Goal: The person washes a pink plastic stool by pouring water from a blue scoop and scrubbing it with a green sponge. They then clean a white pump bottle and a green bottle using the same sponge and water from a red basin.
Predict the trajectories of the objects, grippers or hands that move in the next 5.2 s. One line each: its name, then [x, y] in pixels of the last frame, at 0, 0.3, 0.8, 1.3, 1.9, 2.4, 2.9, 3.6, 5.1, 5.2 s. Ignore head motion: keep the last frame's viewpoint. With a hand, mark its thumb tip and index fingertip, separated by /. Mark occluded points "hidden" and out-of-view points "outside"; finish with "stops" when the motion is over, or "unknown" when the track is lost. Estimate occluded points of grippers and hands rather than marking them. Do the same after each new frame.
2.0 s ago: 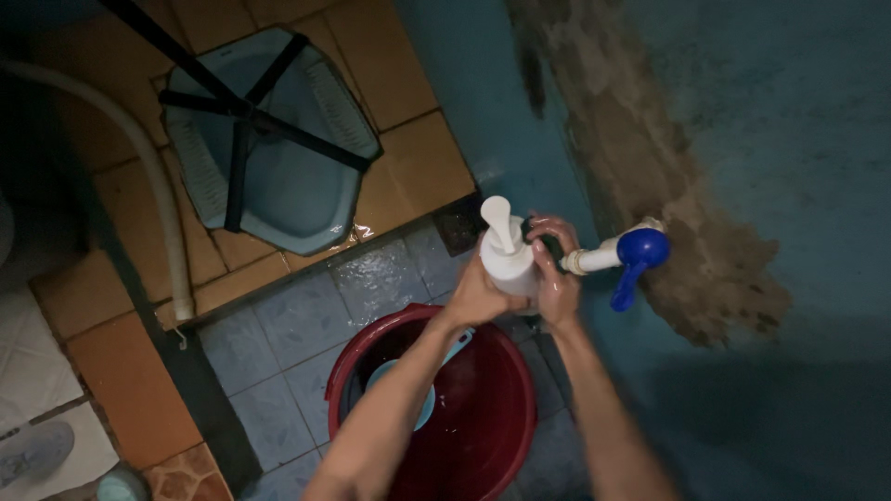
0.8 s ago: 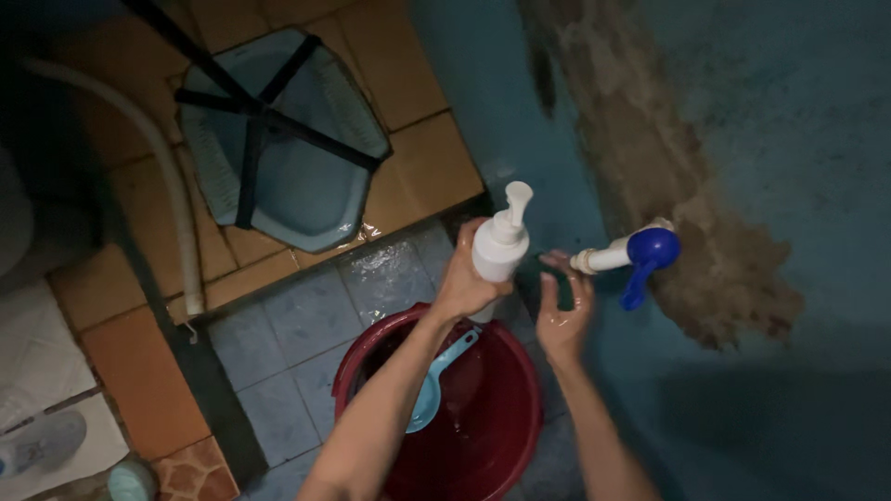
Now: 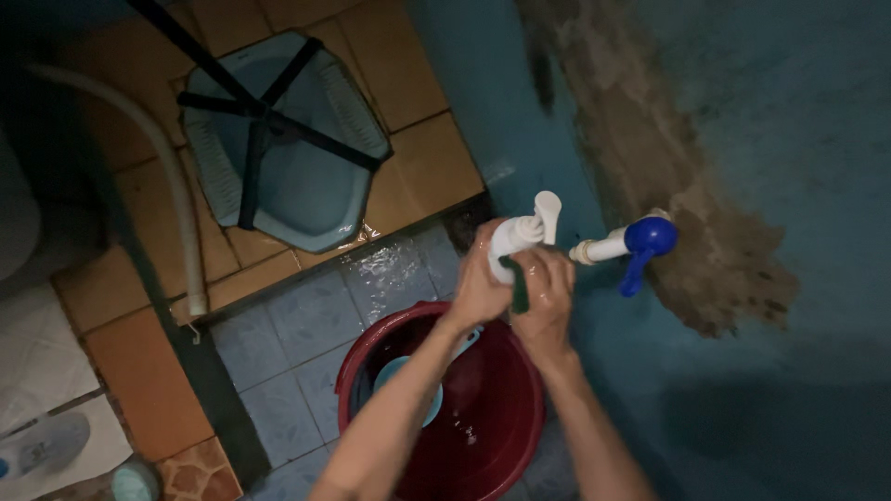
white pump bottle: [504, 256] [506, 257] [500, 257] [499, 273] [513, 292] [495, 269] [486, 269] [489, 271] [504, 302] [504, 323]
green sponge: [519, 285] [519, 282] [536, 276] [542, 279] [564, 275] [523, 277] [507, 282] [505, 288] [536, 234] [549, 236]
left hand: [528, 276]/[512, 220] [532, 275]/[506, 224] [518, 285]/[505, 224] [504, 301]/[508, 233] [503, 307]/[505, 234] [523, 277]/[472, 228] [505, 290]/[469, 237] [507, 283]/[471, 239] [510, 336]/[492, 245] [512, 340]/[495, 247]
right hand: [516, 274]/[518, 254] [517, 273]/[520, 255] [534, 272]/[523, 253] [543, 272]/[535, 246] [516, 272]/[544, 243] [517, 273]/[527, 255] [500, 280]/[509, 252] [490, 281]/[511, 261] [509, 239]/[511, 237] [522, 243]/[524, 245]

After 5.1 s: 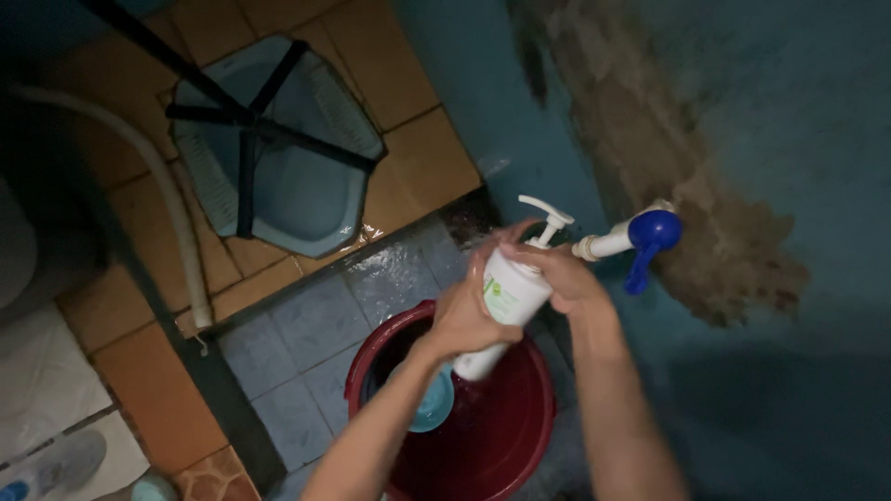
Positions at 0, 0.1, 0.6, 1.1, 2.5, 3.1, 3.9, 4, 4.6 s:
white pump bottle: [505, 303] [506, 324] [492, 310] [485, 310] [494, 246] [496, 252] [510, 269] [514, 266] [515, 245]
green sponge: [535, 234] [547, 235] [518, 255] [531, 228] [515, 248] [487, 282] [511, 254] [513, 252] [529, 234]
left hand: [513, 337]/[491, 246] [514, 341]/[494, 248] [519, 326]/[484, 238] [498, 340]/[496, 250] [491, 192]/[473, 185] [487, 196]/[501, 194] [510, 210]/[509, 191] [521, 226]/[512, 194] [488, 192]/[507, 195]
right hand: [507, 240]/[509, 237] [521, 244]/[523, 245] [511, 249]/[519, 244] [507, 223]/[524, 218] [504, 262]/[535, 220] [488, 293]/[499, 247] [505, 258]/[513, 215] [507, 240]/[515, 197] [537, 218]/[550, 196]

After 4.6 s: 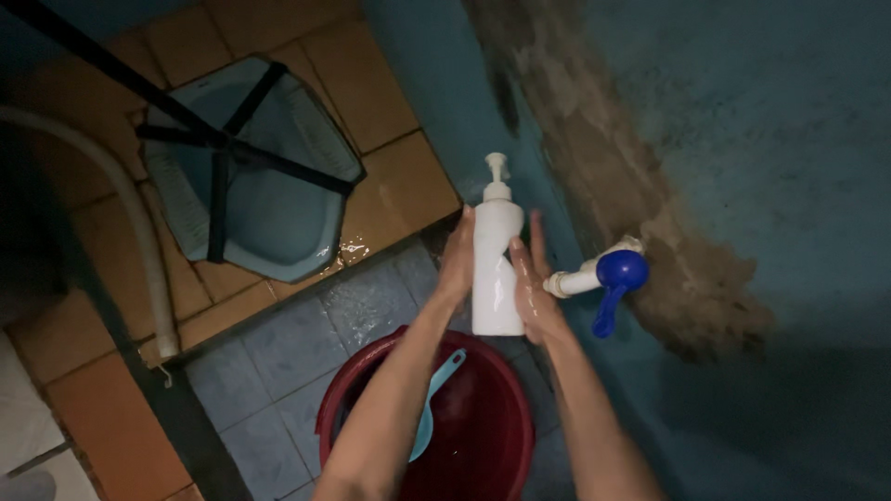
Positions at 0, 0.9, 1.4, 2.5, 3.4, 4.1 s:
white pump bottle: [497, 264] [485, 263] [486, 273] [480, 240] [475, 257] [479, 274]
green sponge: [510, 255] [487, 274] [494, 253] [491, 285] [475, 287] [508, 237]
left hand: [468, 212]/[489, 213] [463, 215]/[482, 213] [453, 221]/[484, 224] [461, 218]/[468, 214] [452, 228]/[498, 232] [442, 237]/[490, 242]
right hand: [516, 240]/[531, 216] [484, 278]/[504, 233] [498, 231]/[521, 193] [476, 298]/[503, 251] [467, 302]/[480, 252] [516, 215]/[514, 189]

